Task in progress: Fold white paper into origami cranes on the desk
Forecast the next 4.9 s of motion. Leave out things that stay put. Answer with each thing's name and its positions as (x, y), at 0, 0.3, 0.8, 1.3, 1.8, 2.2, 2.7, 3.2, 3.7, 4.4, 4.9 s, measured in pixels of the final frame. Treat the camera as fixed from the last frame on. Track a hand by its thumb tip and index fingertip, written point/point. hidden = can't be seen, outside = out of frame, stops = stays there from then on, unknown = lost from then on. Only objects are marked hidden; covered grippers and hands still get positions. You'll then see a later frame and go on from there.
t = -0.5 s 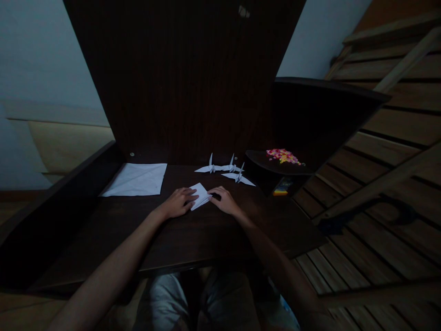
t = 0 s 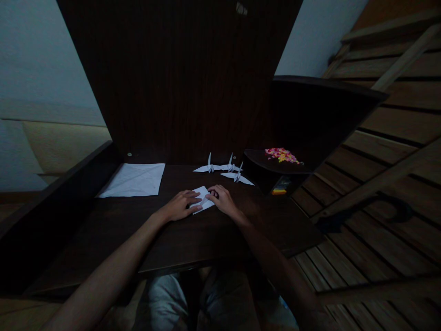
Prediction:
left hand: (200, 208)/(202, 201) (201, 209)/(204, 196) (199, 209)/(202, 200) (197, 206)/(202, 197) (187, 199)/(196, 190) (187, 198)/(193, 184) (188, 198)/(193, 182) (187, 198)/(195, 195) (191, 198)/(198, 195) (189, 204)/(196, 201) (189, 203)/(191, 196)
right hand: (206, 196)/(206, 193) (207, 196)/(206, 196) (206, 198)/(204, 199) (208, 196)/(206, 193) (207, 197)/(208, 201) (208, 195)/(208, 186) (206, 199)/(206, 183) (205, 199)/(201, 192) (205, 200)/(200, 193) (206, 200)/(200, 192) (206, 201)/(203, 190)

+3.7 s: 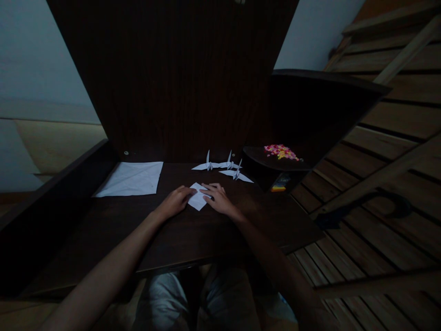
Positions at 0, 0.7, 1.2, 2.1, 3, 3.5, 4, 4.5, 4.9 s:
white folded origami paper: (198, 197) (197, 196) (197, 196) (199, 196) (194, 184) (197, 193) (199, 195) stops
left hand: (190, 196)/(197, 193) (187, 202)/(195, 200) (187, 202)/(190, 194) (193, 208)/(199, 195) (192, 186)/(191, 187) (196, 194)/(195, 186) (195, 188)/(196, 191) (199, 197)/(199, 195) (197, 193)/(197, 192)
right hand: (204, 198)/(198, 191) (204, 198)/(199, 190) (204, 199)/(202, 189) (214, 198)/(203, 194) (207, 191)/(209, 181) (206, 193)/(205, 186) (206, 193)/(207, 192) (204, 197)/(205, 194) (215, 186)/(210, 191)

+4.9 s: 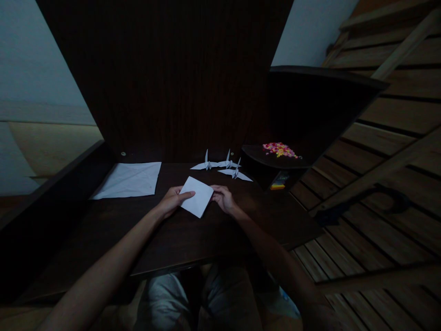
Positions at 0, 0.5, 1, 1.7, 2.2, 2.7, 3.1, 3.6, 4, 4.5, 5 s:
left hand: (196, 193)/(196, 192) (195, 191)/(194, 189) (195, 191)/(191, 186) (189, 194)/(188, 187) (188, 196)/(196, 186) (196, 215)/(197, 194) (197, 212)/(197, 197) (195, 200)/(197, 193) (195, 195)/(195, 197) (193, 200)/(195, 195) (188, 199)/(195, 196)
right hand: (214, 185)/(209, 190) (211, 190)/(205, 190) (201, 201)/(203, 183) (208, 194)/(205, 187) (206, 197)/(200, 197) (209, 204)/(199, 197) (205, 205)/(200, 197) (205, 199)/(199, 194) (203, 197)/(198, 194) (204, 198)/(200, 195) (203, 200)/(200, 200)

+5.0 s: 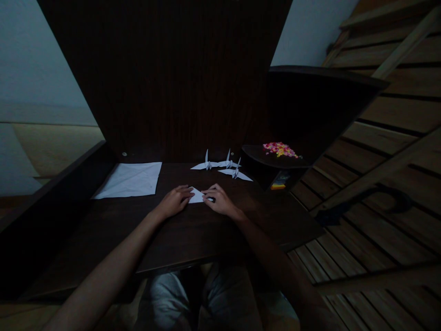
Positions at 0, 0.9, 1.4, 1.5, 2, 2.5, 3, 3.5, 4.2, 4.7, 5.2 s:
white folded origami paper: (196, 196) (193, 193) (191, 191) (191, 190) (190, 189) (190, 188) (190, 189) (190, 189) (195, 191) (191, 191) (191, 190)
left hand: (188, 199)/(195, 195) (189, 197)/(194, 194) (188, 193)/(188, 191) (188, 192)/(187, 190) (190, 197)/(186, 187) (191, 200)/(187, 187) (190, 201)/(186, 186) (190, 199)/(185, 185) (192, 198)/(187, 180) (192, 188)/(190, 185) (187, 182)/(188, 188)
right hand: (203, 200)/(200, 200) (195, 204)/(192, 193) (192, 197)/(194, 186) (192, 196)/(193, 186) (192, 194)/(193, 183) (192, 194)/(193, 183) (193, 198)/(193, 183) (192, 199)/(193, 184) (198, 187)/(203, 179) stops

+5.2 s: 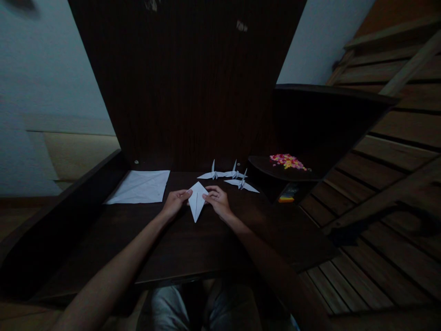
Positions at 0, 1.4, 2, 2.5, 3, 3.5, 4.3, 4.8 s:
left hand: (194, 191)/(195, 197) (200, 198)/(199, 199) (200, 198)/(201, 193) (198, 199)/(200, 194) (195, 201)/(199, 195) (200, 199)/(199, 200) (197, 195)/(200, 194) (196, 193)/(199, 192)
right hand: (203, 196)/(206, 190) (201, 198)/(204, 199) (202, 197)/(202, 193) (205, 194)/(201, 196) (203, 198)/(202, 196) (202, 199)/(203, 191) (208, 192)/(204, 189) (208, 190)/(206, 189)

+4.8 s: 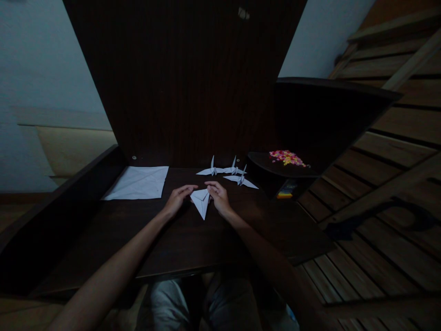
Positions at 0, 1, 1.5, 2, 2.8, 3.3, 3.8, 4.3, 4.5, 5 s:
white folded origami paper: (201, 201) (201, 198) (200, 196) (198, 189) stops
left hand: (195, 189)/(198, 188) (194, 193)/(196, 190) (195, 190)/(195, 189) (195, 191)/(195, 187) (198, 195)/(198, 192) (198, 192)/(196, 186) (198, 192)/(195, 187) (197, 191)/(191, 180) (197, 192)/(192, 182) (200, 197)/(196, 188)
right hand: (208, 186)/(205, 185) (208, 186)/(206, 188) (209, 186)/(205, 187) (205, 192)/(205, 188) (203, 195)/(201, 195) (204, 193)/(204, 195) (204, 191)/(204, 195) (203, 192)/(202, 194) (203, 192)/(202, 189) (202, 194)/(206, 182)

